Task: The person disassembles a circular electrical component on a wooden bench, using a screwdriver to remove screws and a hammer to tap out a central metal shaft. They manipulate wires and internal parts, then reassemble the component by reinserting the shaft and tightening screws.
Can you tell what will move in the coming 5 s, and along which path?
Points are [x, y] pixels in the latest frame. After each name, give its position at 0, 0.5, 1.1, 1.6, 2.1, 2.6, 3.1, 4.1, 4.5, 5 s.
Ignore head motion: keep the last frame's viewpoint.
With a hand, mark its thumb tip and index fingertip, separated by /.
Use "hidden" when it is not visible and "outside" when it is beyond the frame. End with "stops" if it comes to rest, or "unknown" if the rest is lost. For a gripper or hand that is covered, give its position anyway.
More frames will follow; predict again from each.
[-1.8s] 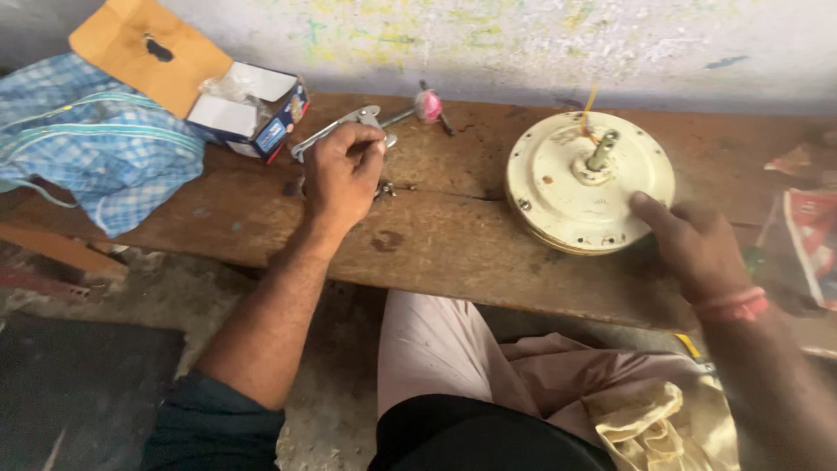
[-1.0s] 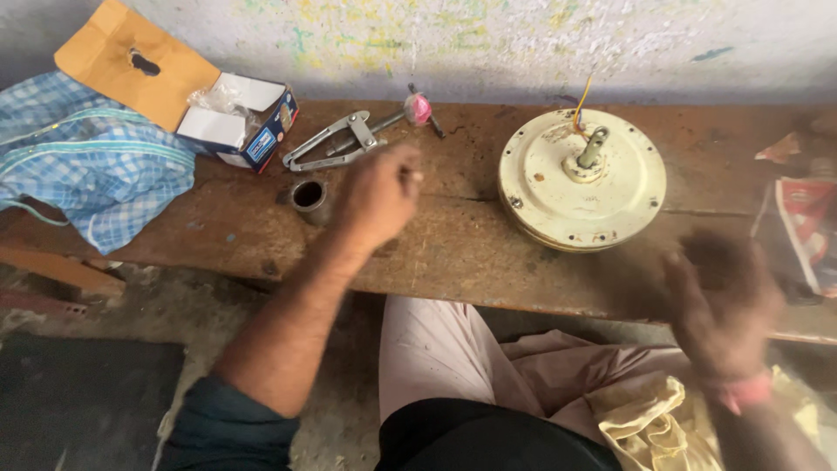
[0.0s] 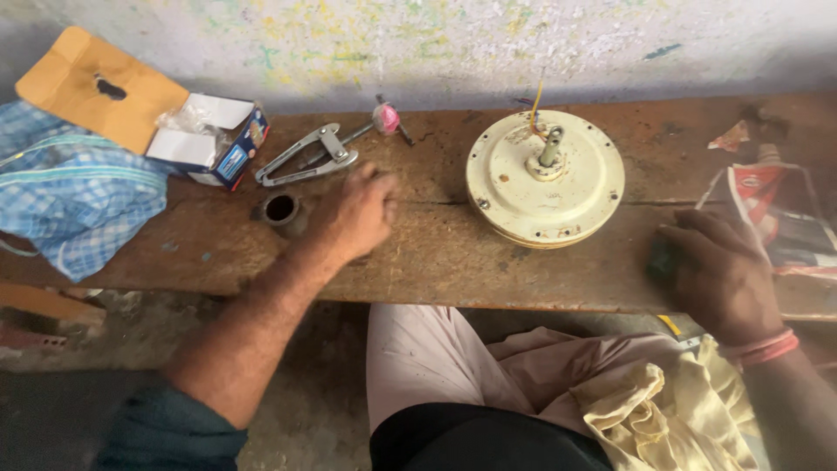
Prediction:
green-handled screwdriver: [672, 246] [687, 227] stops
left hand: [388, 204]/[388, 196] [619, 185]/[626, 176] [625, 189]/[629, 188] [631, 196]/[639, 194] [627, 199]/[624, 183] [613, 196]/[633, 185] [620, 196]/[624, 199] [579, 174]/[567, 132] [546, 181]/[536, 104] [513, 172]/[490, 120]
right hand: [676, 258]/[668, 229] [698, 250]/[682, 222] [703, 248]/[692, 222] [700, 250]/[691, 221] [698, 247]/[689, 220] [699, 249]/[688, 221] [694, 249]/[686, 220] [702, 243]/[700, 229] [681, 160]/[676, 163] [591, 152]/[626, 145]

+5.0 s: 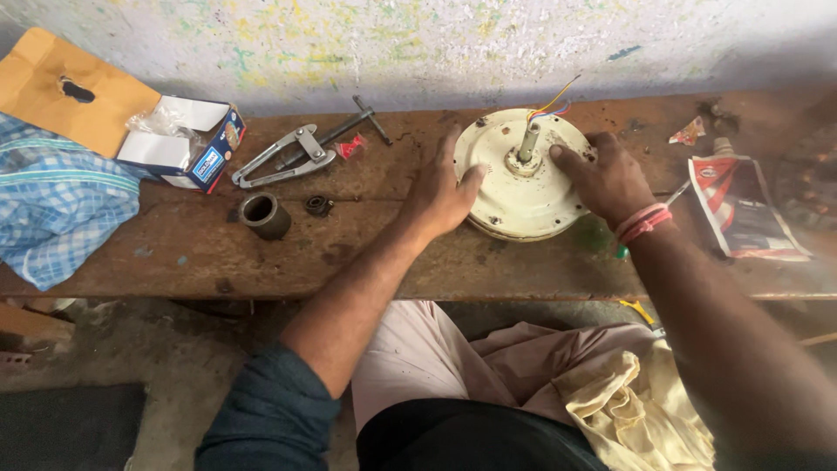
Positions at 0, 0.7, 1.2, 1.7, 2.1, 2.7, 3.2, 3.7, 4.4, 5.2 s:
cream round fan motor with shaft: [522, 174] [528, 188] [530, 155] [535, 146] [533, 125] [544, 138] [538, 157] [545, 142] [524, 166] [506, 171]
small metal screw: hidden hidden hidden hidden hidden hidden [541, 125] [552, 98] [550, 165] [540, 211]
left hand: [484, 173]/[460, 124] [470, 223]/[495, 165] [493, 170]/[486, 136] [453, 106]/[457, 131] [441, 83]/[450, 99] [457, 101]/[459, 121] [517, 185]/[487, 141] [527, 152]/[494, 127] [515, 212]/[495, 160] [499, 205]/[497, 193]
right hand: [556, 153]/[587, 145] [577, 138]/[575, 152] [637, 124]/[601, 144] [649, 117]/[617, 150] [652, 99]/[612, 133] [653, 112]/[623, 129] [655, 121]/[611, 137] [665, 107]/[637, 123] [606, 96]/[589, 132] [552, 180]/[558, 178]

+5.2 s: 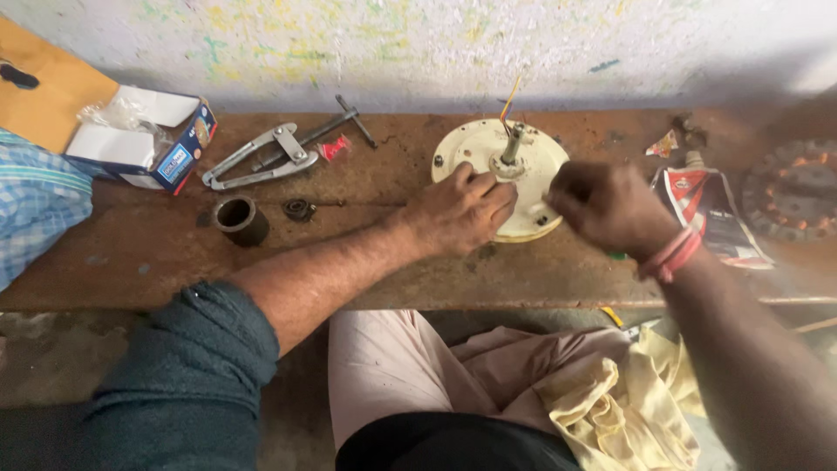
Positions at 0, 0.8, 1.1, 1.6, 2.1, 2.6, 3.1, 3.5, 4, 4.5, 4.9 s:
green-handled screwdriver: [653, 217] [653, 217] [653, 217] [635, 221] [626, 200] [601, 196] stops
left hand: [498, 216]/[495, 202] [499, 224]/[493, 213] [496, 220]/[491, 213] [493, 217]/[498, 206] [485, 215]/[493, 205] [487, 221]/[491, 208] stops
right hand: [553, 192]/[558, 190] [545, 229]/[549, 222] [529, 228]/[552, 227] [639, 223]/[627, 216] [601, 202]/[623, 198] [529, 223]/[549, 225] [542, 224]/[534, 222] [534, 232]/[549, 222] [519, 248]/[536, 237] [530, 234]/[547, 226] [527, 240]/[554, 228]

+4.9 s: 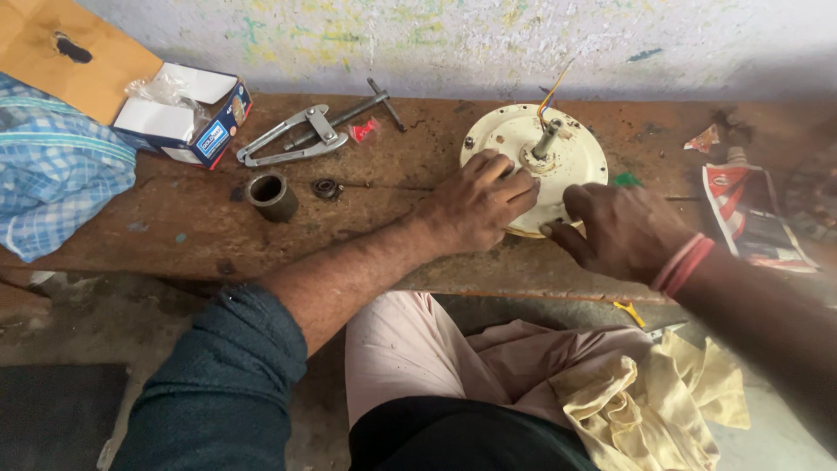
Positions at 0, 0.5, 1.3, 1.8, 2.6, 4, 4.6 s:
green-handled screwdriver: [634, 187] [634, 187] [684, 143] [647, 164] [613, 179] [621, 173] [632, 178]
right hand: [554, 232]/[583, 221] [553, 221]/[578, 230] [701, 149]/[739, 63] [657, 168]/[693, 88] [589, 184]/[591, 88] [595, 175]/[609, 82] [619, 184]/[639, 81]

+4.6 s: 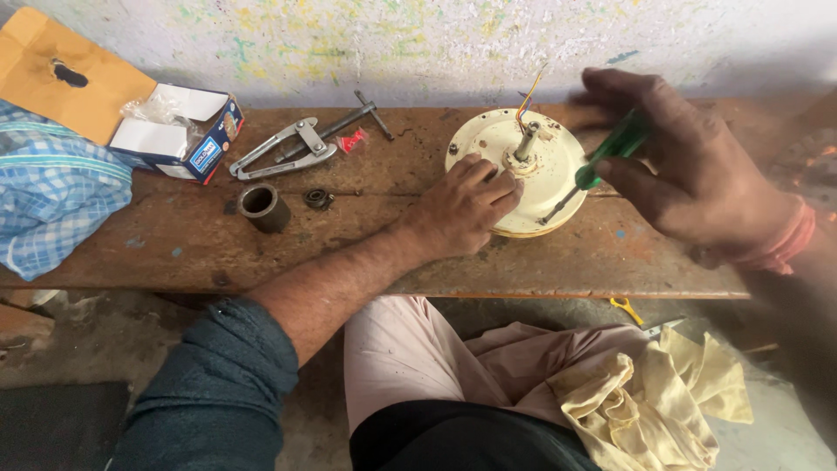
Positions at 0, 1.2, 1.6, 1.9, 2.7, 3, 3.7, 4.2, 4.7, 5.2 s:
cream round fan motor with shaft: [518, 173] [511, 171] [511, 170] [505, 172] [534, 119] [541, 104] [525, 111] [512, 158] [517, 165] [516, 165]
green-handled screwdriver: [594, 171] [635, 200] stops
small metal screw: [541, 220] [571, 149] hidden hidden hidden hidden hidden hidden hidden hidden
left hand: [484, 223]/[515, 191] [487, 127]/[462, 117] [488, 165]/[458, 144] [481, 169]/[470, 155] [530, 145]/[509, 94] [531, 99]/[506, 92] [521, 148]/[501, 88] [501, 184]/[509, 163] [500, 197]/[507, 186] [499, 198]/[505, 188]
right hand: [588, 179]/[600, 82] [596, 146]/[601, 134] [549, 150]/[576, 146] [510, 243]/[539, 164] [563, 118]/[576, 94] [583, 56]/[589, 86] [560, 66]/[576, 99] [560, 130]/[567, 148] [525, 129]/[509, 109] [511, 136]/[516, 102]

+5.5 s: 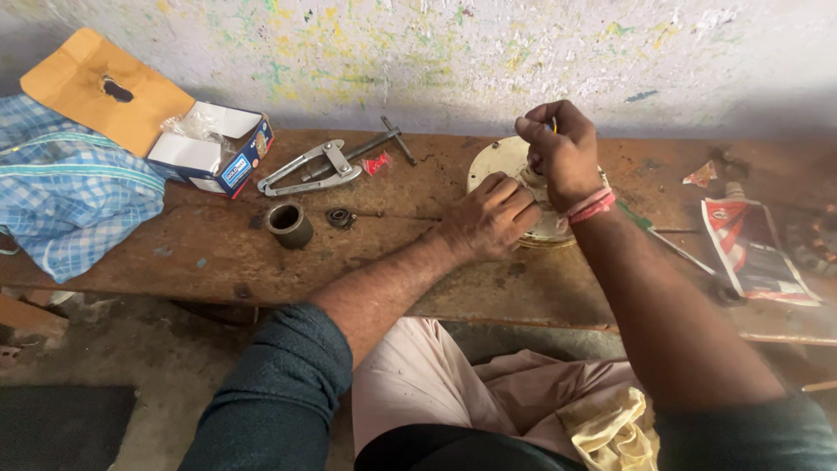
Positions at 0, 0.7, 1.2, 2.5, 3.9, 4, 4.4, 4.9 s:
small metal screw: [353, 217] [353, 217] hidden [533, 226] stops
left hand: [520, 226]/[524, 214] [525, 224]/[531, 209] [410, 211]/[411, 178] [533, 221]/[529, 216] [536, 239]/[542, 223] [541, 237]/[529, 225] [538, 238]/[533, 225] [535, 242]/[550, 210]
right hand: [521, 122]/[531, 118] [557, 251]/[546, 189] [562, 243]/[551, 192] stops

